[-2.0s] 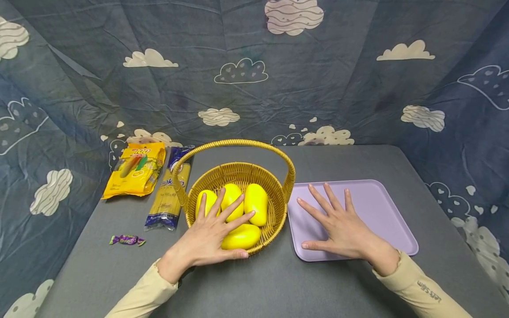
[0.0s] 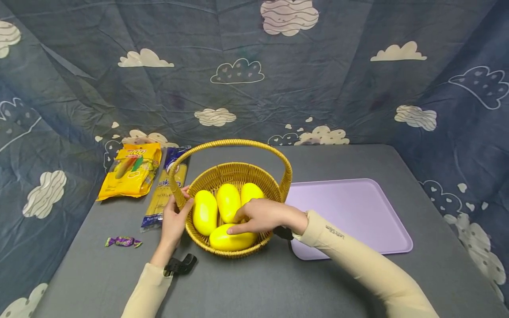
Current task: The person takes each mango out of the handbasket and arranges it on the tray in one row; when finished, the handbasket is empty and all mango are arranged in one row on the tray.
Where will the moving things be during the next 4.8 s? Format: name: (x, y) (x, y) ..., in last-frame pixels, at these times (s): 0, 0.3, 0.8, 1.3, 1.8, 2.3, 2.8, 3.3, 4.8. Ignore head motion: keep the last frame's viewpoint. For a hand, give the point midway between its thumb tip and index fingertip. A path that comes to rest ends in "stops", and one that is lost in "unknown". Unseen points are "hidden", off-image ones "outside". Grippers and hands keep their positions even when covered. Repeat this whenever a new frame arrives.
yellow mango: (233, 238) (233, 238) (233, 238) (233, 238) (233, 238) (234, 237) (235, 236) (239, 235) (240, 218)
right hand: (243, 231) (247, 232) (245, 230) (239, 231) (237, 230) (241, 233) (243, 234) (245, 232) (244, 212)

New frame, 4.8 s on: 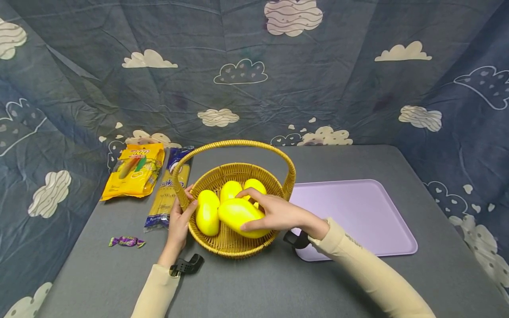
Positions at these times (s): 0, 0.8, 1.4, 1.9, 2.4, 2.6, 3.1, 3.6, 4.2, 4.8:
yellow mango: (243, 218) (257, 212) (277, 209) (301, 206) (316, 197) (318, 195) (318, 197) (315, 202) (313, 207) (312, 212)
right hand: (247, 212) (264, 206) (289, 206) (314, 203) (328, 194) (329, 191) (328, 190) (324, 193) (321, 197) (318, 201)

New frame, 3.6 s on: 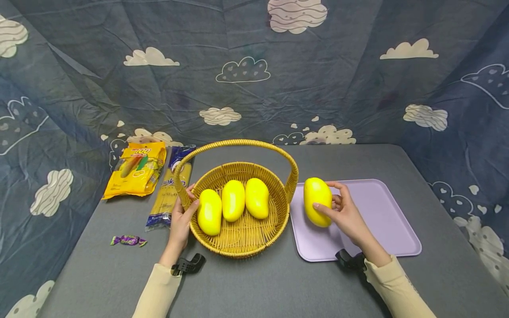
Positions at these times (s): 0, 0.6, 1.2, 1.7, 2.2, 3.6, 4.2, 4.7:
yellow mango: (318, 202) (315, 207) stops
right hand: (327, 193) (324, 197) (321, 202) (320, 202) (320, 201) (328, 197) (330, 191) (308, 200)

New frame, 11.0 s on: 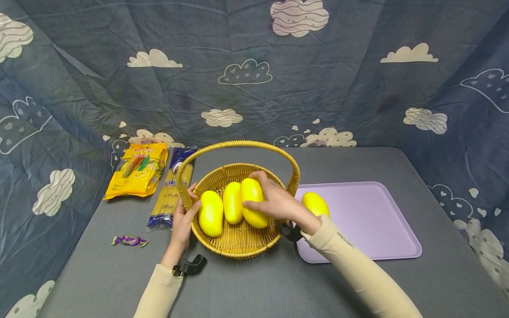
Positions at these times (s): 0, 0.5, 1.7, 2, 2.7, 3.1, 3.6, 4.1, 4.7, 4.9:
yellow mango: (254, 203) (255, 202) (307, 202) (322, 201) (348, 192) (349, 196) (345, 206) (343, 211) stops
right hand: (255, 189) (255, 189) (315, 195) (333, 192) (357, 183) (357, 184) (351, 192) (349, 198) stops

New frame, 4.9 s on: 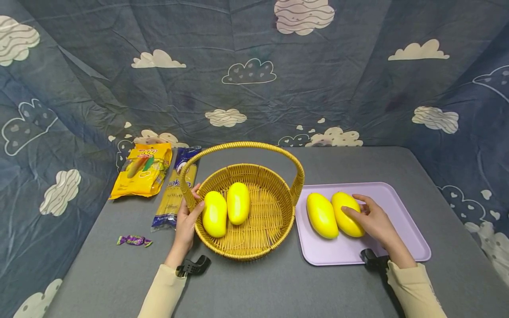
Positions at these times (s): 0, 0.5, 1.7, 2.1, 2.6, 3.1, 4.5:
right hand: (355, 201) (355, 203) (359, 201) (348, 200) (317, 211) (286, 209) (247, 186)

